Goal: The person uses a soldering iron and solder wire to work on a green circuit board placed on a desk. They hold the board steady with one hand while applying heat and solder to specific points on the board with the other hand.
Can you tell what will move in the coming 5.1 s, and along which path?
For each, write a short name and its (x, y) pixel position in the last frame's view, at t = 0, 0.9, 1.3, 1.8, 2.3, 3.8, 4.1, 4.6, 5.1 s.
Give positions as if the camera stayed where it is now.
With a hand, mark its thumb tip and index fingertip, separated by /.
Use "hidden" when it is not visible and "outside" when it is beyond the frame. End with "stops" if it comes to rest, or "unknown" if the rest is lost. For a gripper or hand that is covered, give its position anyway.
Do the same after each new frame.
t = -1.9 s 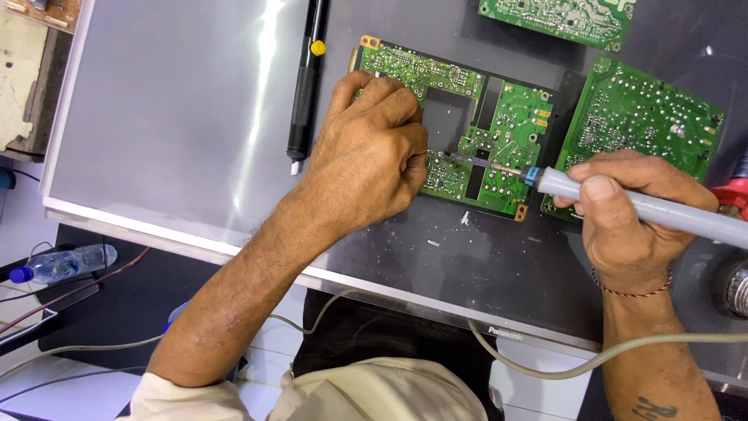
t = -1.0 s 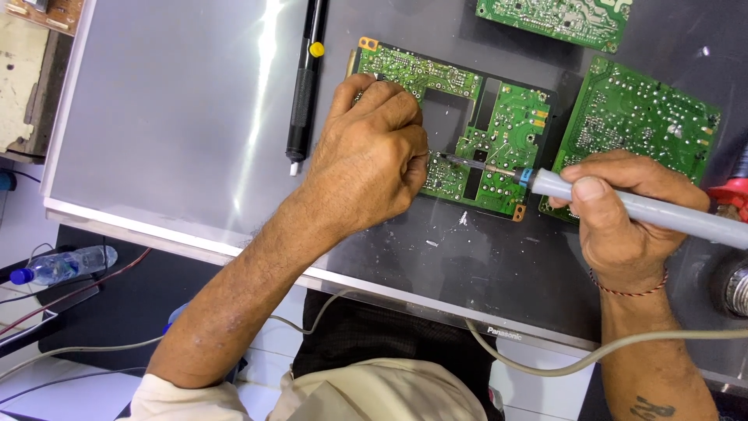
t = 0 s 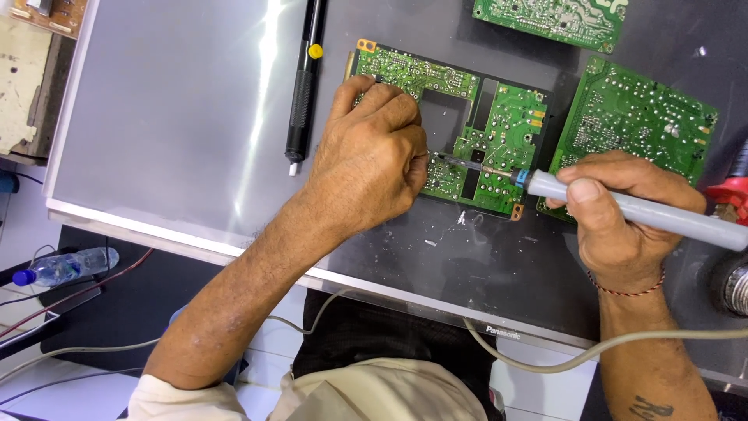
grey soldering iron: (590, 196) (592, 198) (585, 211) (576, 193) (583, 198) (585, 203) (587, 203) (582, 207) (565, 201)
thin solder wire: (430, 152) (431, 152) (421, 141) (419, 135) (413, 140) (404, 124) (400, 131) (395, 127) (402, 144)
left hand: (416, 151)/(413, 157) (420, 149)/(418, 153) (412, 143)/(399, 146) (403, 142)/(398, 155) (396, 141)/(401, 150) (390, 131)/(391, 139) (388, 141)/(392, 124) (384, 132)/(385, 134) (385, 148)/(396, 143)
right hand: (576, 180)/(568, 172) (576, 180)/(568, 175) (564, 189)/(560, 184) (552, 170)/(554, 168) (572, 169)/(571, 171) (578, 174)/(574, 178) (581, 174)/(579, 179) (578, 180)/(577, 179) (553, 172)/(551, 172)

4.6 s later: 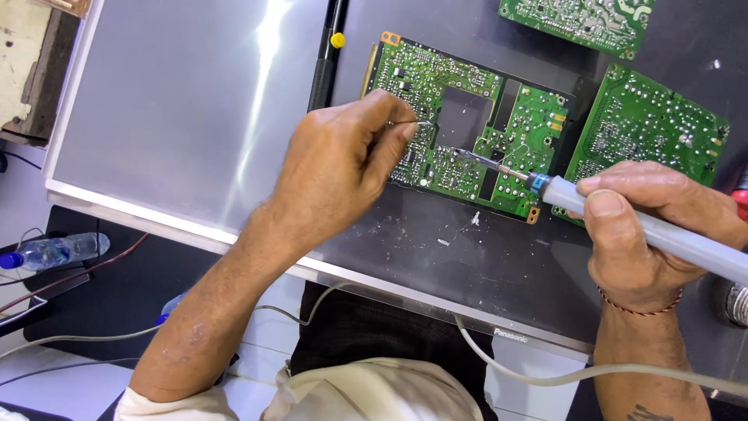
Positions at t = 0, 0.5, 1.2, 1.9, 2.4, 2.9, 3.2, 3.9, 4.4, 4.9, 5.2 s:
grey soldering iron: (605, 213) (590, 205) (594, 208) (590, 208) (589, 208) (589, 207) (589, 207) (594, 210) (622, 206) (628, 216) (612, 217)
thin solder wire: (421, 123) (422, 141) hidden hidden hidden (430, 144) (429, 145) (429, 145) (437, 140) (435, 174) (432, 169)
left hand: (410, 127)/(409, 129) (406, 144)/(415, 139) (417, 150)/(422, 149) (421, 150)/(426, 150) (419, 150)/(422, 153) (416, 145)/(412, 145) (414, 149)/(411, 147) (407, 153)/(410, 153) (408, 142)/(418, 144) (420, 180)/(425, 175) (418, 179)/(422, 168)
right hand: (604, 185)/(600, 184) (579, 176)/(575, 176) (585, 177)/(580, 178) (577, 177)/(575, 178) (575, 178)/(570, 179) (576, 177)/(572, 178) (579, 176)/(576, 178) (589, 180)/(586, 181) (642, 186)/(632, 189) (648, 201)/(644, 197) (624, 199)/(621, 197)

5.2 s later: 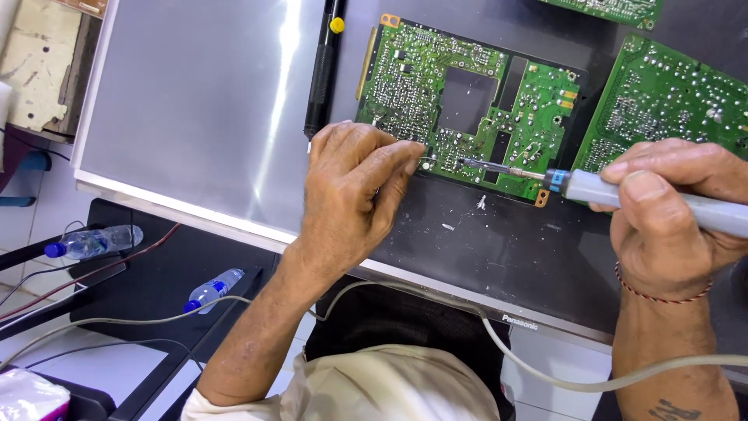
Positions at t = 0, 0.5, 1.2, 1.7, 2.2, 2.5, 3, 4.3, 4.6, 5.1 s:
grey soldering iron: (624, 198) (601, 200) (590, 200) (590, 200) (589, 199) (589, 200) (588, 200) (585, 203) stops
left hand: (415, 161)/(420, 150) (403, 159)/(407, 147) (405, 156)/(407, 153) (413, 153)/(411, 150) (414, 153)/(411, 150) (413, 151)/(411, 150) (411, 153)/(409, 151) (408, 150)/(406, 149) (405, 148)/(404, 149) (394, 150)/(393, 139)
right hand: (637, 178)/(634, 177) (601, 174)/(594, 174) (586, 170)/(581, 176) (588, 171)/(584, 178) (586, 171)/(583, 176) (587, 172)/(583, 177) (585, 173)/(580, 177) (576, 177)/(573, 179) (579, 176)/(576, 181) (574, 183)/(570, 181)

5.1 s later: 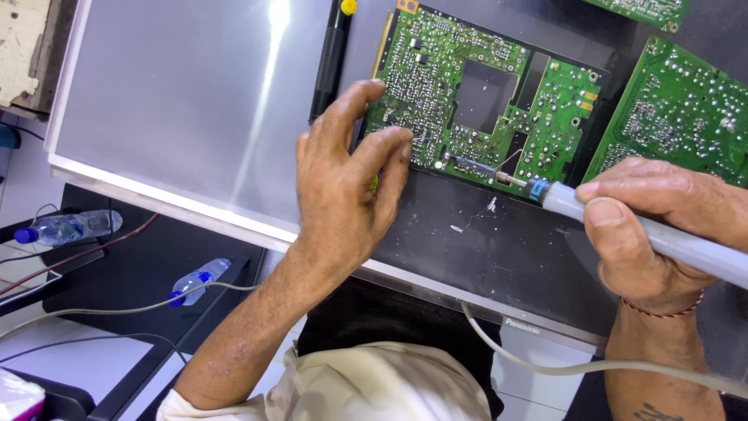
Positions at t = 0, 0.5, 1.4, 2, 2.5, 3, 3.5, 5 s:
right hand: (598, 193)/(592, 189) (585, 206)/(582, 200) (594, 196)/(589, 191) (596, 199)/(591, 194) (599, 198)/(597, 192) (597, 199)/(591, 195) stops

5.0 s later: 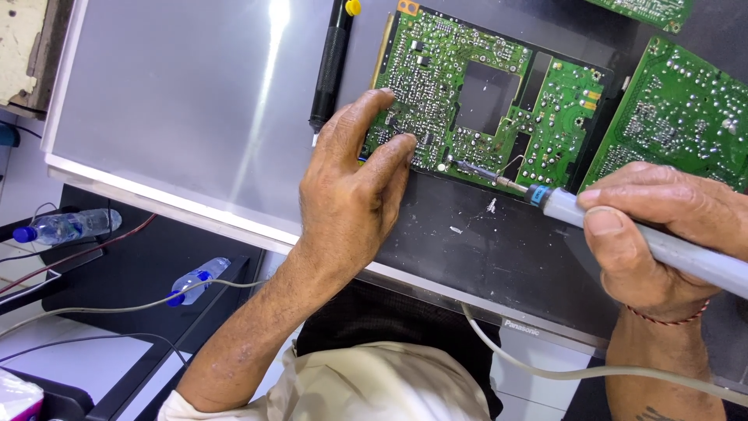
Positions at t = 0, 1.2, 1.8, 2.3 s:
grey soldering iron: (605, 227) (606, 226) (608, 229) (661, 236)
right hand: (597, 205)/(588, 197) (597, 203)/(590, 198) (598, 203)/(590, 200) (704, 248)/(690, 238)

